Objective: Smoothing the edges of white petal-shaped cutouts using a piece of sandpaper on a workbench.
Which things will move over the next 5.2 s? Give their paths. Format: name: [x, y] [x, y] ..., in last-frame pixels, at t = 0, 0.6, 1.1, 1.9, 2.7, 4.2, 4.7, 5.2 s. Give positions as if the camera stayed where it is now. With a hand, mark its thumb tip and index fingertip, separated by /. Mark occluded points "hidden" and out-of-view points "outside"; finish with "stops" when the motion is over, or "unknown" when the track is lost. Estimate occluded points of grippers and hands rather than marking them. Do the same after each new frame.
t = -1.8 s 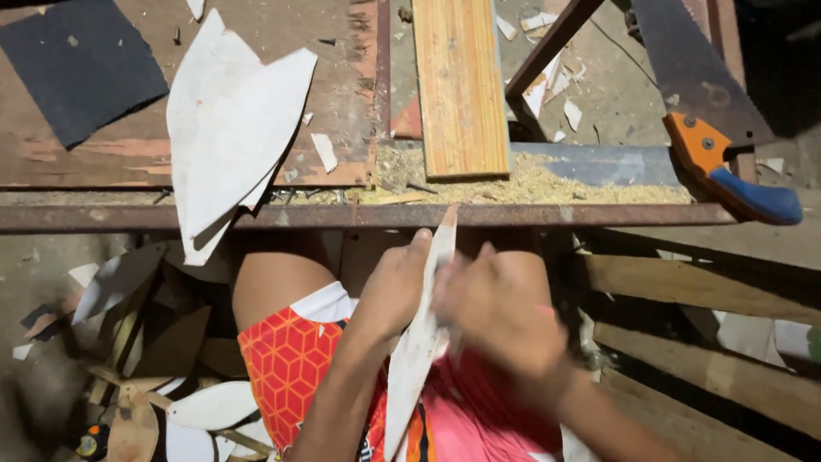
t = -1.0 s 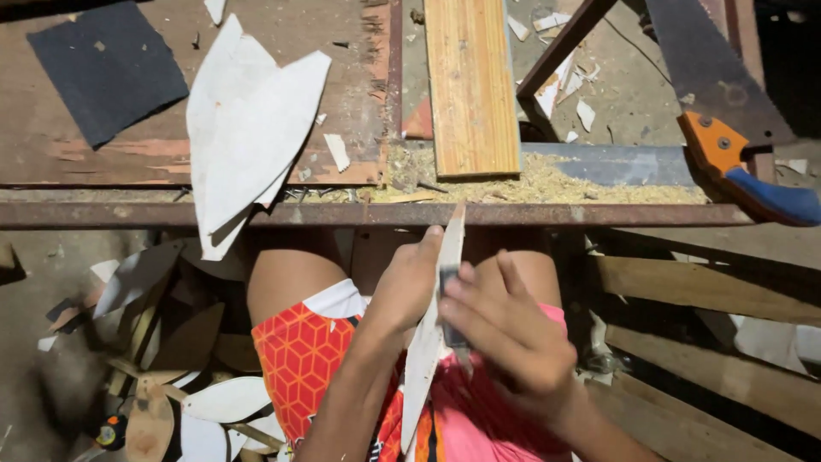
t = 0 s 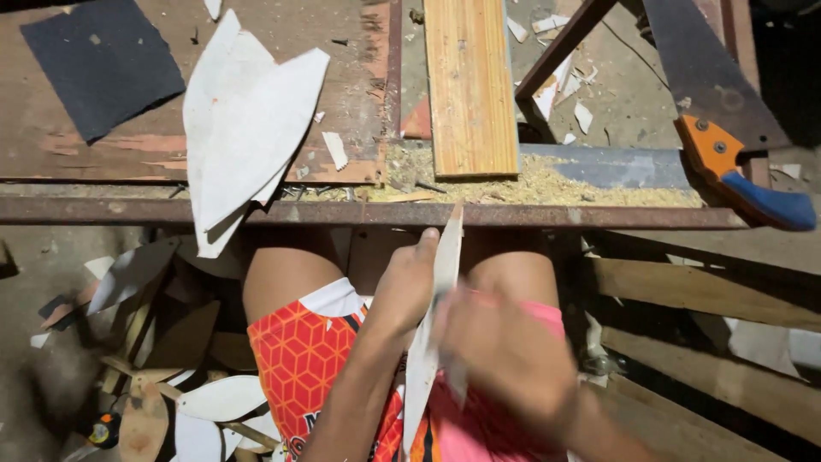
white petal-shaped cutout with a brown tip: [428, 331] [448, 329] [427, 281] [441, 268] [446, 271] [448, 285] stops
small folded piece of dark sandpaper: [444, 314] [571, 297] [494, 313] [494, 343] [496, 339] [474, 319] [455, 322] [431, 355]
left hand: [433, 228]/[449, 278] [425, 228]/[428, 276] [386, 220]/[386, 240] [466, 325]/[440, 277] [448, 312]/[434, 281] [434, 264]/[449, 250] [434, 267]/[445, 253] [430, 267]/[442, 257]
right hand: [460, 365]/[439, 330] [580, 305]/[556, 276] [479, 334]/[477, 293] [459, 359]/[485, 314] [462, 356]/[486, 311] [488, 338]/[487, 329] [472, 329]/[474, 350] [445, 354]/[469, 354]

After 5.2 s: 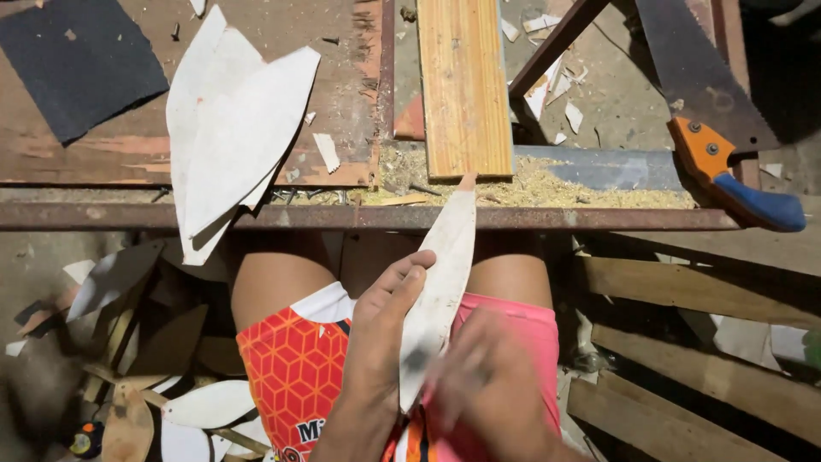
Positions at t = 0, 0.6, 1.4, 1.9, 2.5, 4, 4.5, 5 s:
white petal-shaped cutout with a brown tip: [436, 290] [446, 301] [446, 291] [447, 289] [449, 289] [481, 337] [503, 350] [503, 361]
small folded piece of dark sandpaper: [423, 363] [476, 318] [480, 334] [476, 356] [484, 316] [530, 332] [573, 302] [582, 286]
left hand: [422, 272]/[434, 262] [429, 281]/[441, 274] [428, 279]/[441, 271] [422, 278]/[423, 279] [428, 279]/[431, 314] [469, 313]/[490, 323] [488, 334]/[509, 343] [489, 341]/[514, 360]
right hand: [438, 362]/[462, 361] [466, 319]/[496, 324] [477, 325]/[497, 347] [475, 336]/[479, 374] [492, 309]/[484, 343] [544, 305]/[513, 318] [591, 280]/[559, 318] [590, 278]/[563, 299]

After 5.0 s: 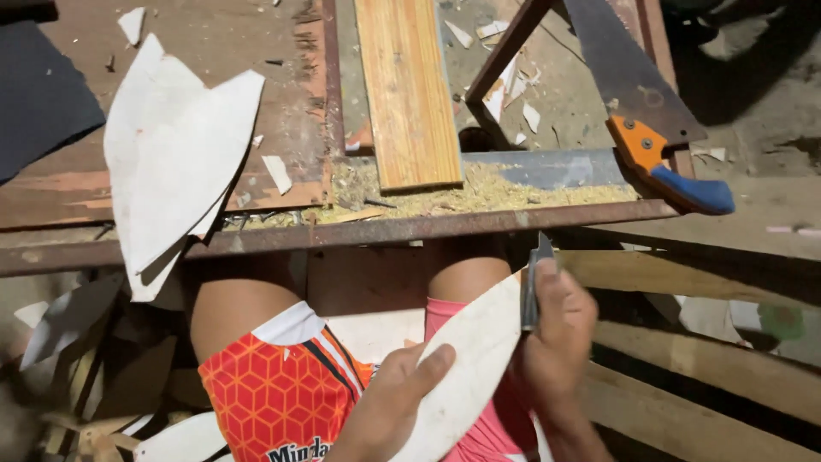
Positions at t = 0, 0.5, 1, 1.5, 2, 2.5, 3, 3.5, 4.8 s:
white petal-shaped cutout with a brown tip: [467, 364] [464, 369] [450, 362] [440, 341] [444, 346] [446, 312] [421, 340] [419, 328] [385, 315]
small folded piece of dark sandpaper: [535, 285] [532, 285] [481, 365] [453, 387] [464, 382] [426, 433] [515, 279] [462, 305] [424, 277]
left hand: [450, 347]/[479, 362] [451, 356]/[476, 375] [442, 342]/[432, 387] [431, 315]/[440, 359] [429, 315]/[463, 342] [422, 301]/[442, 334] [436, 366]/[457, 361] [406, 340]/[416, 331] [375, 310]/[375, 369]
right hand: [541, 276]/[520, 299] [544, 280]/[515, 315] [488, 337]/[486, 362] [466, 366]/[474, 407] [460, 378]/[453, 401] [446, 382]/[469, 430] [523, 262]/[493, 277] [468, 287]/[463, 313] [429, 265]/[422, 296]

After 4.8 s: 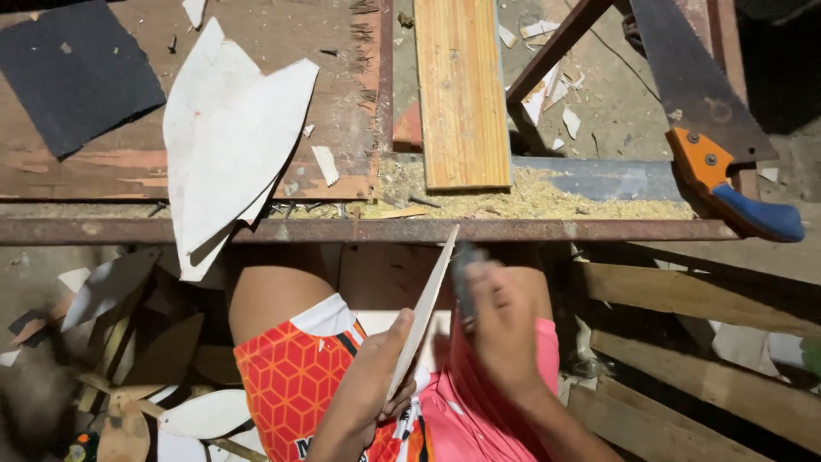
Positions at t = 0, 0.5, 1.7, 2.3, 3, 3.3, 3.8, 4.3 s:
small folded piece of dark sandpaper: [466, 280] [468, 259] [463, 277] [469, 226] [466, 240] [443, 279] [460, 250] [455, 261]
left hand: [411, 309]/[407, 368] [411, 308]/[416, 367] [414, 307]/[397, 366] [410, 305]/[412, 367] [411, 305]/[410, 364] [411, 306]/[418, 368] [413, 308]/[429, 369] [414, 308]/[402, 368]
right hand: [472, 268]/[461, 299] [467, 246]/[466, 292] [453, 278]/[456, 277] [476, 245]/[477, 221] [461, 248]/[478, 280] [451, 275]/[466, 313] [460, 259]/[466, 292] [453, 267]/[448, 296]

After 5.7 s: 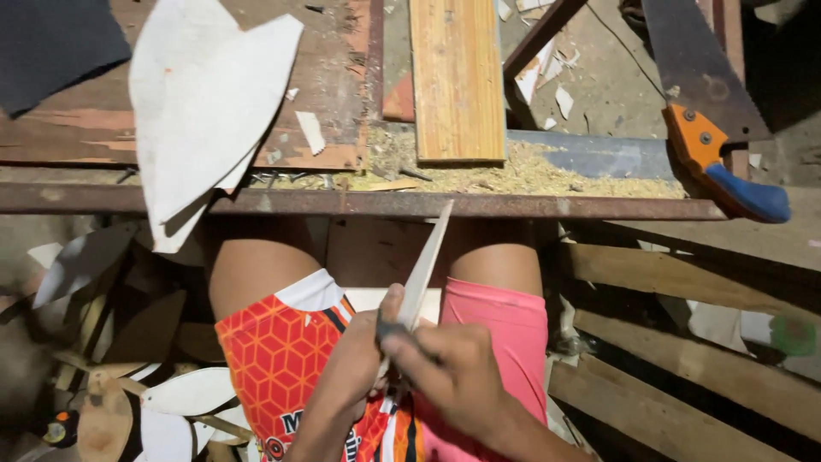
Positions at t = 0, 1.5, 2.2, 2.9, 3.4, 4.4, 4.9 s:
white petal-shaped cutout with a brown tip: [416, 290] [409, 299] [407, 291] [409, 291] [422, 313] [414, 304] [424, 291]
small folded piece of dark sandpaper: [395, 336] [377, 359] [398, 289] [400, 303] [431, 338] [388, 353] [401, 357]
left hand: [397, 283]/[397, 356] [399, 303]/[391, 351] [393, 324]/[401, 344] [395, 322]/[404, 340] [405, 292]/[412, 344] [394, 294]/[408, 343] [404, 287]/[402, 336]
right hand: [400, 330]/[436, 369] [383, 353]/[400, 375] [401, 308]/[411, 344] [404, 300]/[439, 348] [428, 349]/[444, 385] [396, 347]/[421, 378] [403, 352]/[429, 390]

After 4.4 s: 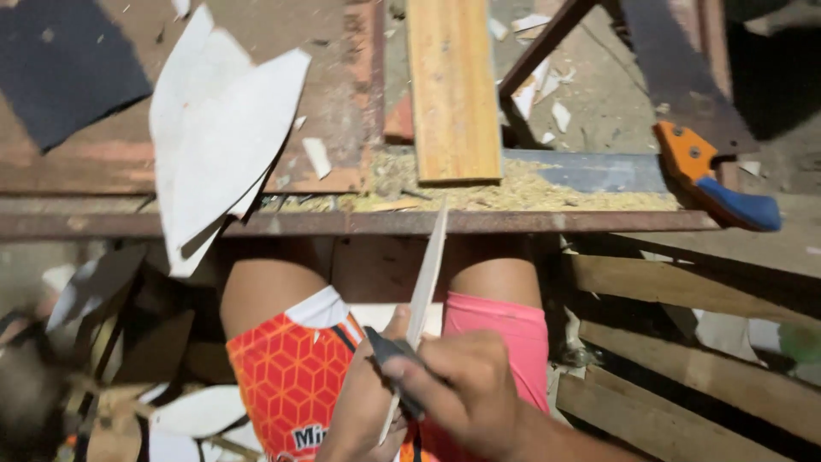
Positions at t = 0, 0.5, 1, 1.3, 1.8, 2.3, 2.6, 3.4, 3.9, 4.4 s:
white petal-shaped cutout with a brown tip: [419, 314] [429, 302] [445, 299] [445, 308] [437, 303] [423, 304] [422, 302] [421, 295] stops
small folded piece of dark sandpaper: [395, 362] [408, 366] [466, 329] [474, 350] [494, 333] [483, 351] [486, 368] [464, 351] [462, 344] [445, 349]
left hand: [400, 305]/[414, 352] [410, 299]/[408, 346] [421, 296]/[448, 324] [422, 305]/[446, 337] [415, 299]/[431, 343] [404, 324]/[418, 325] [403, 326]/[417, 318] [404, 325]/[407, 327] [405, 322]/[417, 338] [396, 319]/[423, 343]
right hand: [403, 355]/[428, 385] [410, 361]/[435, 397] [462, 339]/[473, 387] [472, 355]/[489, 404] [505, 336]/[487, 378] [479, 355]/[475, 345] [482, 370]/[484, 358] [465, 374]/[468, 323] [469, 354]/[454, 327] [455, 354]/[451, 334]

